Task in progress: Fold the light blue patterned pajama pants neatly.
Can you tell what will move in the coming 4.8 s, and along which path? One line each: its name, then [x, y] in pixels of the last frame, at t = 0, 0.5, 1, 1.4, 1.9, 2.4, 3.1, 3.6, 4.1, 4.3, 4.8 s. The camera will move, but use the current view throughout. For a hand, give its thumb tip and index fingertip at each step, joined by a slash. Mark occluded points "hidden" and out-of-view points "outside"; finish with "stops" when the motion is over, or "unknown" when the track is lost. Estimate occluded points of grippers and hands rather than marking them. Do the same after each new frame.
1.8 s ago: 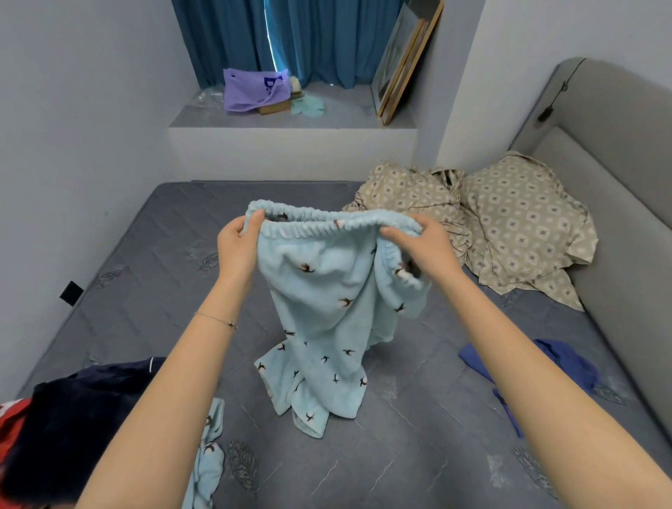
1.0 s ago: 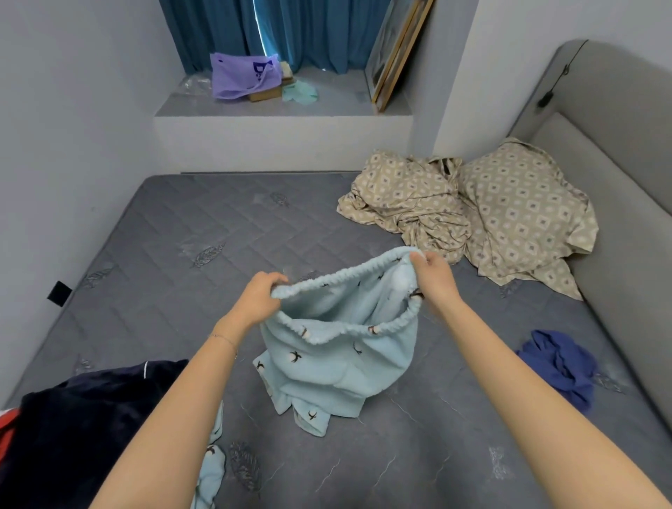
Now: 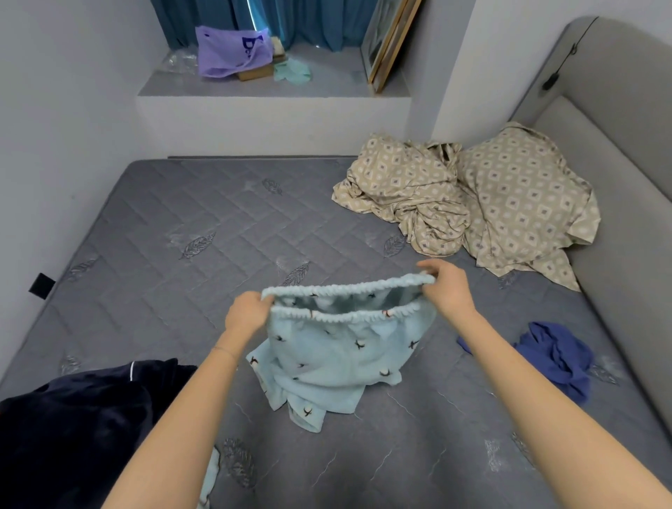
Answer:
light blue patterned pajama pants: [338, 348] [337, 336] [342, 337] [339, 333] [337, 326] [352, 326] [367, 337] [385, 342] [399, 366] [422, 370] [466, 359]
left hand: [269, 295]/[264, 314] [257, 265]/[263, 268] [280, 274]/[282, 266] [276, 279]/[270, 284] [251, 252]/[265, 258] [332, 259]/[338, 263] [387, 350]/[389, 317] [356, 303]/[361, 284] [383, 282]/[379, 295] [416, 306]/[403, 317] [474, 320]/[464, 318]
right hand: [428, 283]/[418, 266] [411, 294]/[413, 282] [419, 278]/[417, 285] [404, 291]/[407, 277] [427, 264]/[415, 263] [383, 260]/[374, 262] [372, 278]/[376, 295] [403, 271]/[398, 278] [478, 308]/[468, 307] [499, 335]/[486, 324] [542, 340]/[540, 337]

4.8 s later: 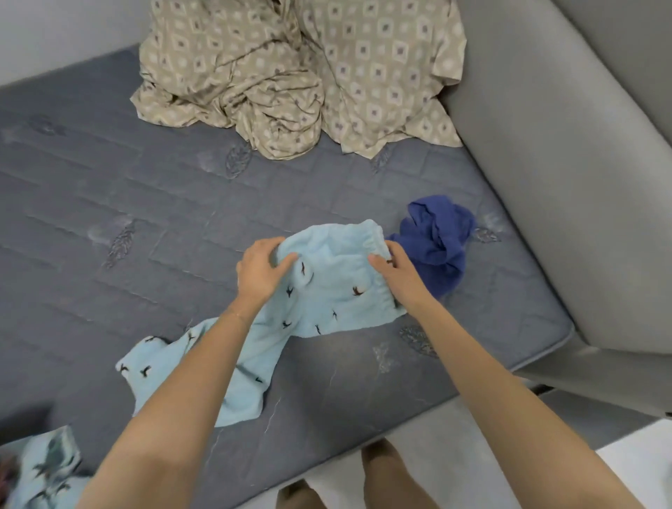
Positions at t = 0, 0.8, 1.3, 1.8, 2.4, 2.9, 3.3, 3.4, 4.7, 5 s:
light blue patterned pajama pants: [289, 310] [275, 314] [262, 321] [232, 333] [234, 325] [223, 331] [240, 334] [242, 333] [231, 292] [242, 285]
left hand: [295, 253]/[288, 252] [253, 325]/[235, 303] [171, 351]/[158, 337] [140, 345]/[141, 357] [137, 362]/[121, 354] [88, 359]/[84, 363] [175, 382]/[166, 368] [182, 387]/[175, 372] [159, 252]/[161, 254] [168, 242]/[169, 241]
right hand: [369, 255]/[371, 250] [289, 295]/[298, 266] [221, 328]/[226, 298] [167, 335]/[180, 333] [170, 333]/[182, 307] [162, 334]/[174, 309] [187, 366]/[195, 338] [202, 372]/[206, 337] [221, 244]/[217, 242] [223, 215]/[219, 214]

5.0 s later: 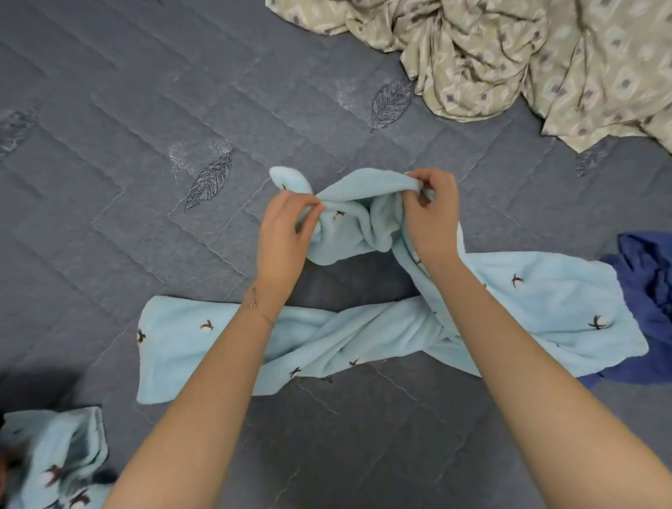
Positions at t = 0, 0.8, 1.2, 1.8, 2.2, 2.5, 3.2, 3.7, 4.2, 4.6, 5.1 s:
light blue patterned pajama pants: [420, 310] [418, 306] [424, 307] [427, 304] [421, 307] [413, 311] [388, 321] [369, 341] [394, 314] [407, 313] [399, 321]
left hand: [317, 206]/[315, 204] [329, 303]/[325, 306] [328, 307]/[316, 310] [327, 361]/[293, 349] [298, 384]/[270, 349] [218, 400]/[206, 370] [210, 403]/[202, 381] [164, 363]/[171, 361] [269, 380]/[262, 341] [271, 393]/[261, 372] [173, 394]/[178, 375]
right hand: [413, 184]/[407, 182] [416, 308]/[433, 288] [444, 328]/[464, 290] [401, 346]/[396, 309] [356, 357]/[353, 313] [310, 370]/[303, 319] [261, 379]/[269, 366] [247, 355]/[271, 363] [287, 355]/[296, 309] [344, 390]/[344, 333] [311, 401]/[302, 347]

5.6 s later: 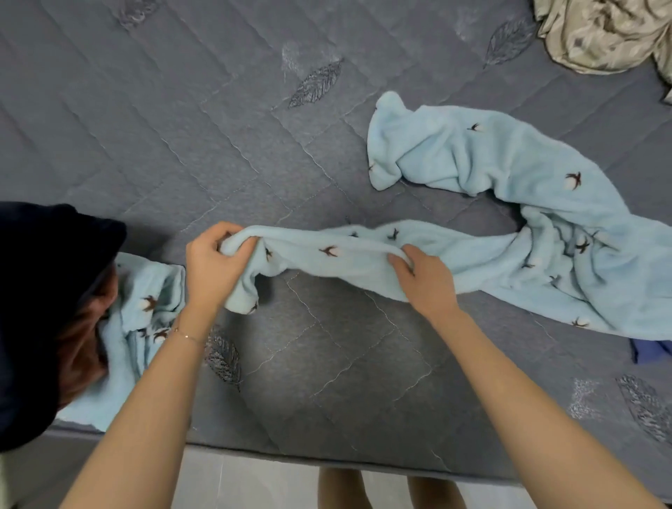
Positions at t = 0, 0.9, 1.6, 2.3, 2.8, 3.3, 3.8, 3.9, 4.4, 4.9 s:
light blue patterned pajama pants: [494, 247] [465, 215] [474, 232] [492, 209] [508, 202] [497, 221] [468, 243] [472, 238] [456, 238] [440, 224]
left hand: [249, 237]/[249, 236] [297, 191]/[293, 170] [457, 219]/[453, 206] [443, 159]/[444, 136] [434, 105]/[432, 106] [318, 169]/[326, 168] [321, 270]/[329, 256] [327, 283]/[339, 265] [287, 217]/[285, 193] [296, 178]/[285, 184]
right hand: [390, 255]/[402, 272] [367, 193]/[380, 173] [488, 231]/[500, 219] [545, 183]/[569, 155] [599, 167]/[593, 169] [532, 241]/[525, 244] [446, 269]/[462, 244] [431, 258]/[446, 231] [371, 234]/[388, 195] [334, 206]/[348, 184]

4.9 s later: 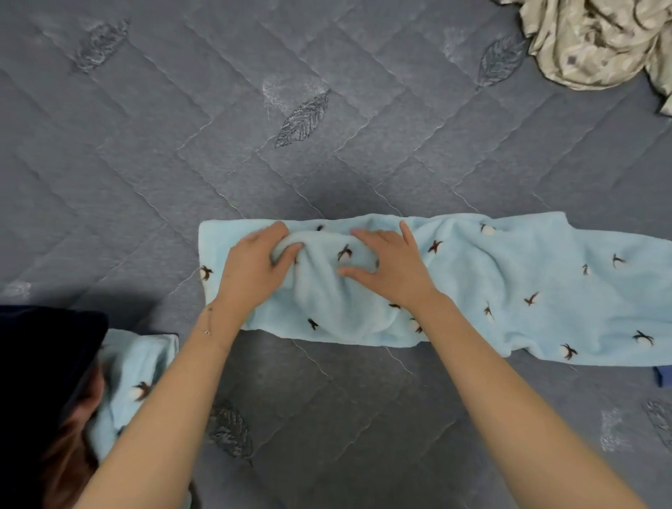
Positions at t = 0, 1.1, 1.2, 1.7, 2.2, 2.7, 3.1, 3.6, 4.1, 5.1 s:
light blue patterned pajama pants: [462, 281] [430, 285] [426, 289] [436, 290] [454, 288] [470, 286] [480, 279] [473, 271] [487, 270] [572, 283]
left hand: [298, 242]/[286, 248] [190, 265]/[189, 287] [185, 268]/[179, 293] [269, 299]/[247, 265] [386, 249]/[391, 230] [401, 227]/[395, 242] [412, 229]/[409, 225] [420, 208]/[408, 201] [548, 302]/[542, 268] [660, 330]/[660, 310]
right hand: [341, 265]/[352, 235] [312, 319]/[313, 284] [318, 302]/[322, 298] [328, 302]/[333, 266] [474, 252]/[481, 223] [525, 226]/[526, 203] [540, 215]/[554, 220] [550, 212]/[561, 195] [570, 266]/[602, 235] outside

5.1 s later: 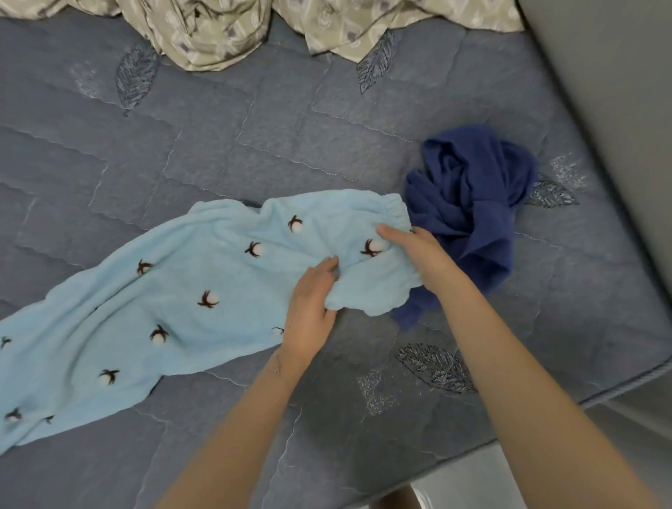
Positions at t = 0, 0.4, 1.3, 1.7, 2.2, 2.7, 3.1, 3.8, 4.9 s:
light blue patterned pajama pants: [178, 304] [191, 296] [129, 328] [45, 358] [41, 371] [24, 377] outside [31, 362] [18, 361]
left hand: [338, 292]/[338, 270] [358, 273]/[341, 237] [214, 246]/[235, 238] [3, 318]/[55, 308] outside [1, 370]/[34, 368] outside [122, 412]/[108, 380] [107, 387]/[115, 376]
right hand: [375, 227]/[382, 234] [415, 208]/[430, 217] [250, 232]/[272, 203] [24, 362]/[12, 346] [55, 363]/[77, 363] [15, 383]/[6, 373] outside/[8, 325] [88, 311]/[119, 285] [105, 255]/[128, 256]

